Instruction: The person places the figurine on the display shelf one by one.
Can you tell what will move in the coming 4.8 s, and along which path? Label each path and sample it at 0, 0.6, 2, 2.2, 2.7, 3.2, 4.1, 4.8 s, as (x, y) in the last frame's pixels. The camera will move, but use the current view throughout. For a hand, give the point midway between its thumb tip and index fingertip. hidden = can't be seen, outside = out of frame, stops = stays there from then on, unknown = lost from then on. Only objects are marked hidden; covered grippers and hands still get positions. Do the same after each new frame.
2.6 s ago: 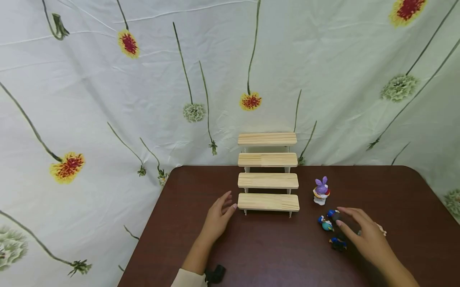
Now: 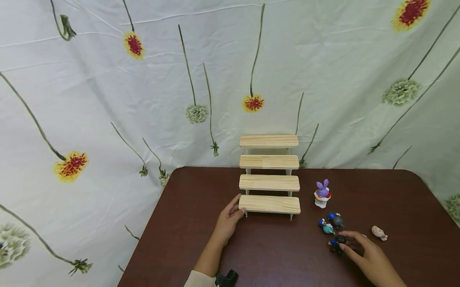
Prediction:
black-haired figurine in blue and black: (337, 244) (333, 238) (315, 228) (312, 227) (302, 222) (296, 217) (284, 207) (274, 204)
right hand: (327, 238) (324, 232) (306, 222) (302, 220) (292, 216) (287, 211) (275, 202) (264, 198)

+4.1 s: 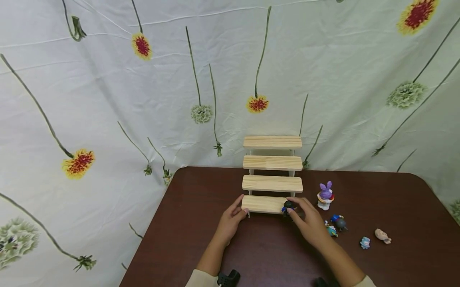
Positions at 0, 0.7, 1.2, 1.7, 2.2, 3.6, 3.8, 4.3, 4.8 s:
black-haired figurine in blue and black: (287, 208) (277, 205) stops
right hand: (278, 203) (267, 199) (264, 197) (264, 196) (265, 197) (285, 195) (289, 198) (296, 203) (305, 211)

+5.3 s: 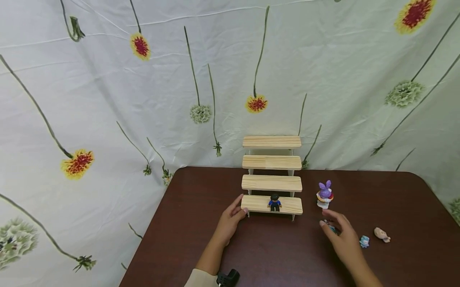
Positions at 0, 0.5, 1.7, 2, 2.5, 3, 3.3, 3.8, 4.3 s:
right hand: (312, 214) (315, 218) (318, 226) (318, 227) (319, 225) (318, 223) (316, 221) (314, 222) (310, 220)

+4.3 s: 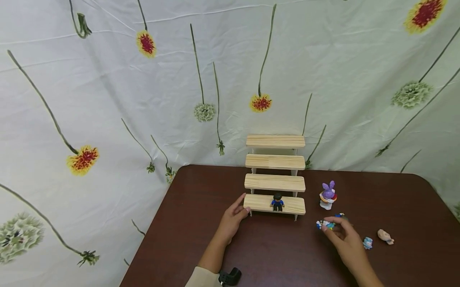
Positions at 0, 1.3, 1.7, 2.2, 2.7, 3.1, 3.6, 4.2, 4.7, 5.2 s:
teal-hatted figurine: (325, 225) (307, 207) (302, 206) (298, 204) stops
right hand: (313, 220) (296, 202) (292, 201) (287, 199) (285, 199) (286, 199) (290, 197) (298, 196) (308, 200) (317, 203)

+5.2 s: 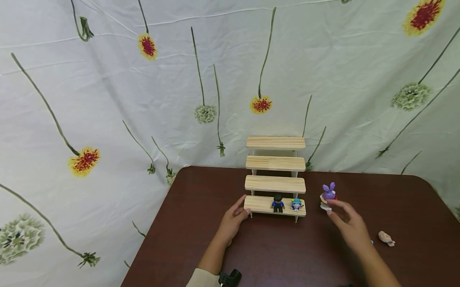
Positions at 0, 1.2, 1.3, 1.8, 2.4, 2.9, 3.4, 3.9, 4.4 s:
gray-headed figurine in blue: (344, 222) (344, 222) (344, 222) (343, 221) (343, 220) (344, 218) (344, 220) (342, 217) (337, 215)
right hand: (318, 204) (330, 212) (331, 213) (330, 218) (330, 219) (333, 215) (332, 216) (332, 212) (328, 210)

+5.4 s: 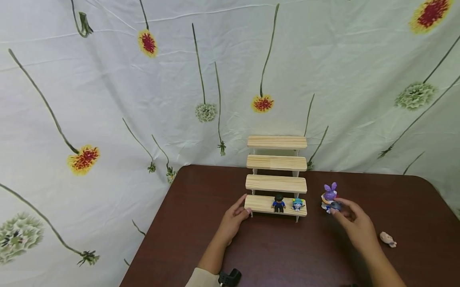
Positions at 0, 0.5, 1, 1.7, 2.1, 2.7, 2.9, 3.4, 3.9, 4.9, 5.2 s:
gray-headed figurine in blue: (333, 207) (330, 203) (321, 198) (310, 193) (304, 190) (293, 189) (288, 189) (279, 186) (271, 184) (266, 180) (265, 180)
right hand: (323, 202) (319, 198) (311, 194) (299, 188) (293, 187) (281, 185) (277, 185) (267, 184) (260, 182) (254, 178) (253, 178)

